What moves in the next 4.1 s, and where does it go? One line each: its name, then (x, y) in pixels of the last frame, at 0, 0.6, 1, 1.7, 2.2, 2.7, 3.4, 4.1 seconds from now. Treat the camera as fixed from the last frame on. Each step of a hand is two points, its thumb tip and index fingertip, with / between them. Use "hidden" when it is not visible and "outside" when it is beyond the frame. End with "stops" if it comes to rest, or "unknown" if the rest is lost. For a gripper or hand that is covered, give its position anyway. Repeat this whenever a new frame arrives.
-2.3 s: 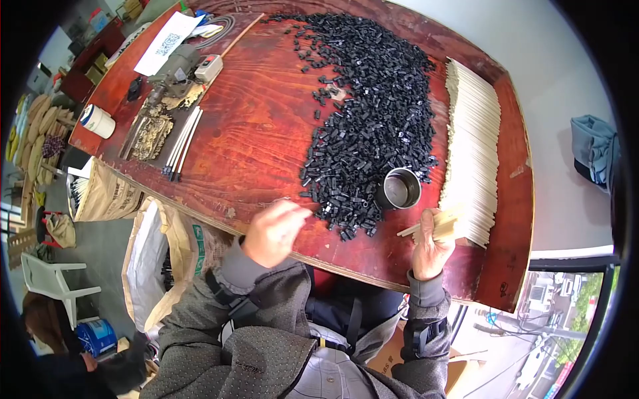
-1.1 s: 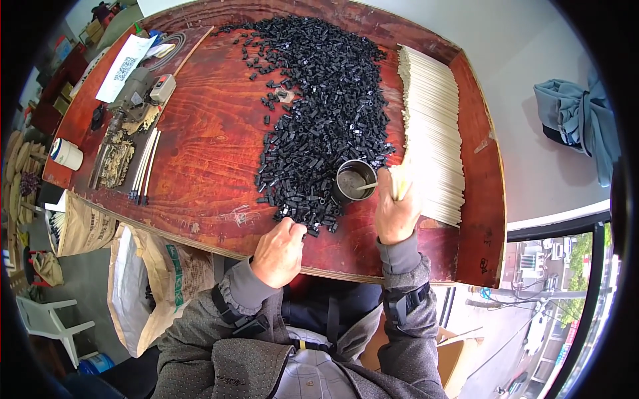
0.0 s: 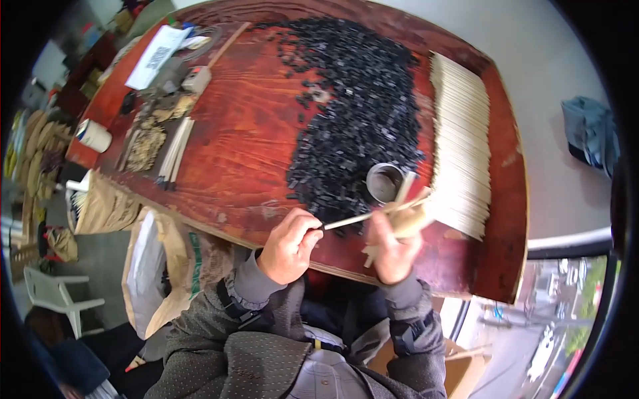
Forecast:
bundle of pale wooden sticks: (404, 219) (421, 216) (422, 224) (421, 184) (431, 213) (416, 246) (426, 216) (418, 184)
pale wooden stick: (361, 216) (185, 151) stops
pale wooden stick: hidden hidden hidden (399, 190) (376, 216) (366, 228) (204, 157) (204, 157)
small black plastic cap: (321, 227) (173, 187) stops
small black plastic cap: hidden hidden hidden (301, 207) (334, 222) (333, 226) (180, 191) (180, 191)
left hand: (315, 227)/(314, 223) (236, 197)/(236, 189) (307, 221)/(308, 211) (298, 210)/(300, 204) (323, 223)/(329, 216) (321, 226)/(326, 218) (207, 192)/(204, 185) (303, 231)/(307, 223)
right hand: (383, 212)/(384, 211) (410, 204)/(408, 200) (411, 212)/(411, 214) (416, 176)/(417, 182) (412, 195)/(404, 201) (393, 217)/(390, 218) (412, 200)/(406, 210) (413, 177)/(418, 177)

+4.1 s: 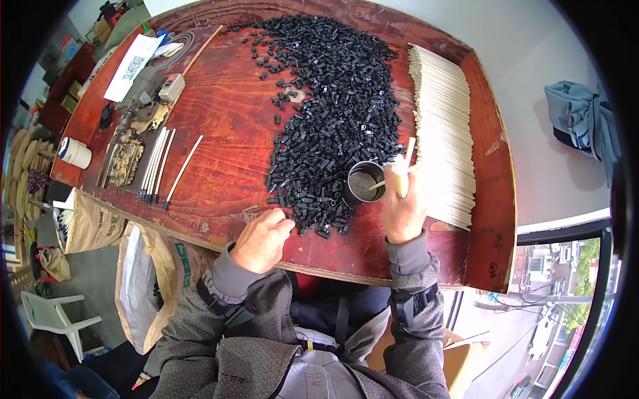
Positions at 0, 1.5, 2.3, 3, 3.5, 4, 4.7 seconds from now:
bundle of pale wooden sticks: (400, 179) (388, 221) (415, 225) (417, 192) (422, 201) (394, 213) (420, 219)
pale wooden stick: (379, 185) (337, 215) (169, 165) stops
pale wooden stick: hidden hidden hidden (389, 188) (365, 211) (339, 216) (182, 167)
small black plastic cap: (288, 218) (292, 228) (166, 203) stops
small black plastic cap: hidden hidden hidden (283, 219) (315, 227) (305, 225) (171, 206)
left hand: (287, 233)/(290, 226) (286, 231)/(283, 226) (274, 223)/(276, 214) (282, 228)/(284, 223) (311, 233)/(312, 227) (304, 231)/(304, 226) (256, 222)/(257, 212)
right hand: (395, 171)/(400, 171) (367, 205)/(362, 207) (398, 209)/(393, 210) (410, 177)/(411, 179) (404, 183)/(393, 194) (365, 202)/(362, 205) (406, 200)/(392, 206)

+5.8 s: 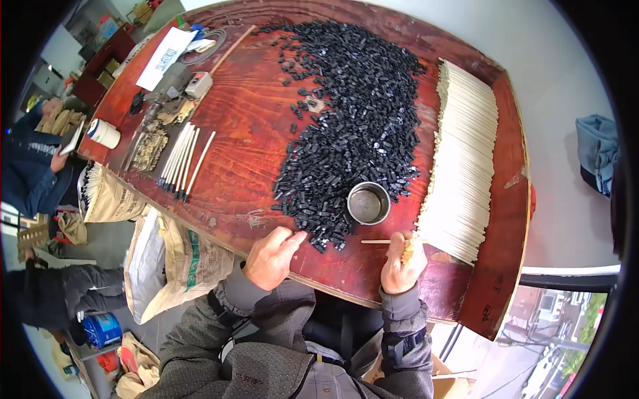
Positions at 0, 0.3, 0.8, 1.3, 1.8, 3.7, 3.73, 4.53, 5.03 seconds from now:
bundle of pale wooden sticks: (407, 250) (426, 254) (420, 213) (420, 238) (406, 246) (420, 251) (420, 250) (427, 234) (404, 255)
pale wooden stick: (379, 241) (386, 244) (390, 208) (359, 236) (349, 242) (192, 163) stops
pale wooden stick: hidden hidden hidden hidden hidden (388, 252) (388, 252) (370, 229) (346, 244)
small black plastic cap: hidden hidden (287, 226) (308, 248) (296, 257) (180, 199) stops
small black plastic cap: hidden hidden hidden hidden hidden (278, 210) (278, 209) (304, 230) (311, 246)
left hand: (293, 249)/(299, 240) (283, 244)/(292, 234) (294, 233)/(300, 224) (306, 237)/(312, 234) (293, 245)/(295, 243) (276, 223)/(283, 215) (275, 224)/(283, 216) (300, 227)/(303, 221) (308, 244)/(310, 239)
right hand: (396, 235)/(396, 239) (413, 237)/(405, 240) (406, 197)/(410, 205) (398, 221)/(392, 224) (387, 232)/(381, 236) (406, 236)/(406, 236) (408, 236)/(408, 236) (409, 211)/(401, 215) (381, 229)/(377, 229)

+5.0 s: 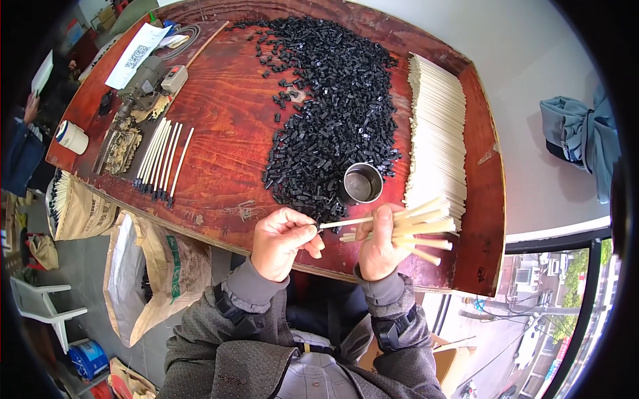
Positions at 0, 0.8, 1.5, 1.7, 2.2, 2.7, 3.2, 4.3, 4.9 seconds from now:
bundle of pale wooden sticks: (407, 225) (407, 217) (408, 219) (401, 218) (417, 191) (419, 206) (400, 230) (409, 211) (404, 220)
pale wooden stick: (352, 221) (189, 164) (172, 161) (172, 161) (172, 161) (172, 161) (172, 161) hidden hidden
pale wooden stick: hidden hidden hidden hidden (388, 185) (367, 210) (345, 225) (178, 159) (178, 159)
small black plastic cap: (316, 227) (174, 201) (164, 201) (164, 201) (164, 201) (164, 201) (164, 201) hidden hidden
small black plastic cap: hidden hidden hidden hidden (288, 221) (303, 222) (310, 230) (171, 198) (171, 198)
left hand: (309, 228)/(310, 223) (179, 207)/(179, 206) (292, 228)/(291, 220) (291, 230)/(291, 223) (282, 236)/(290, 225) (297, 223)/(300, 217) (301, 229)/(304, 225) (211, 202)/(211, 197) (316, 245)/(317, 236)
right hand: (384, 203)/(377, 205) (397, 201)/(378, 212) (397, 205)/(391, 206) (391, 205)/(386, 207) (409, 179)/(407, 175) (402, 189)/(390, 196) (377, 208)/(367, 215) (396, 197)/(374, 211) (392, 209)/(385, 214)

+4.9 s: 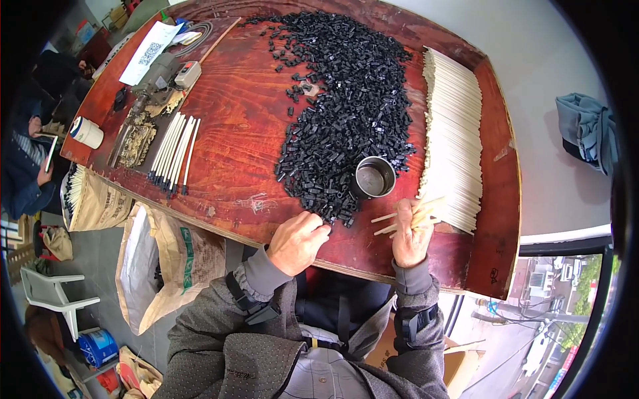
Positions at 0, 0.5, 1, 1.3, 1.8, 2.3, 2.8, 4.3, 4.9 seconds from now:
bundle of pale wooden sticks: (416, 215) (414, 177) (418, 207) (408, 214) (417, 207) (413, 212) (414, 218) (417, 208) (434, 194)
pale wooden stick: hidden (390, 182) (371, 215) (361, 221) (241, 136) (173, 147) hidden hidden hidden
pale wooden stick: hidden hidden hidden hidden hidden hidden (369, 228) (374, 218) (395, 187)
small black plastic cap: hidden (322, 227) (325, 229) (327, 235) (211, 179) hidden hidden hidden hidden
left hand: (327, 239)/(328, 230) (320, 236)/(320, 230) (323, 236)/(323, 229) (325, 239)/(325, 233) (210, 186)/(207, 181) (170, 177)/(166, 170) (316, 227)/(322, 207) (283, 219)/(284, 206) (299, 240)/(301, 231)
right hand: (404, 204)/(398, 210) (408, 172)/(407, 172) (404, 192)/(391, 204) (389, 197)/(379, 207) (409, 193)/(391, 209) (406, 191)/(386, 212) (405, 199)/(389, 215) (409, 192)/(395, 205) (412, 172)/(409, 180)

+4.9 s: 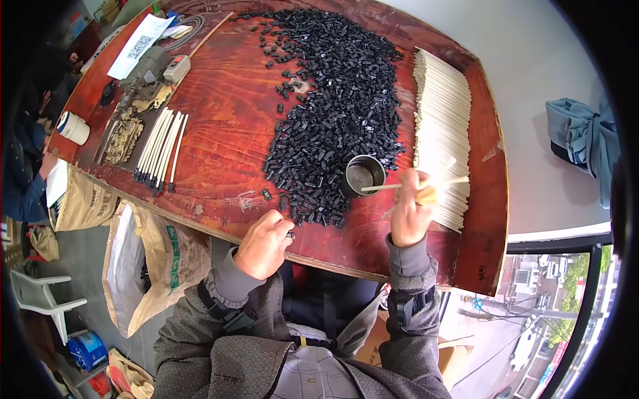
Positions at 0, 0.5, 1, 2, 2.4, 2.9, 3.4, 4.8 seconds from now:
bundle of pale wooden sticks: (426, 194) (433, 199) (403, 213) (396, 215) (424, 215) (417, 178) (405, 207) (401, 217)
pale wooden stick: (388, 187) (382, 197) (348, 222) (165, 144) hidden hidden hidden hidden
pale wooden stick: hidden hidden hidden hidden (374, 219) (385, 178) (351, 212) (185, 153)
small black plastic cap: (290, 233) (298, 227) (312, 235) hidden hidden hidden hidden hidden
small black plastic cap: (267, 195) (267, 195) (267, 195) (267, 195) (266, 198) (264, 202) (308, 225) (180, 191)
left hand: (290, 239)/(292, 230) (296, 231)/(294, 226) (313, 243)/(310, 237) (191, 182)/(192, 173) (263, 202)/(270, 193) (262, 207)/(264, 200) (305, 232)/(306, 224) (275, 210)/(281, 203)
right hand: (405, 172)/(401, 179) (408, 176)/(398, 189) (378, 190)/(367, 204) (390, 194)/(367, 215) (416, 195)/(395, 209) (401, 163)/(394, 172) (396, 182)/(374, 202) (397, 194)/(375, 213)

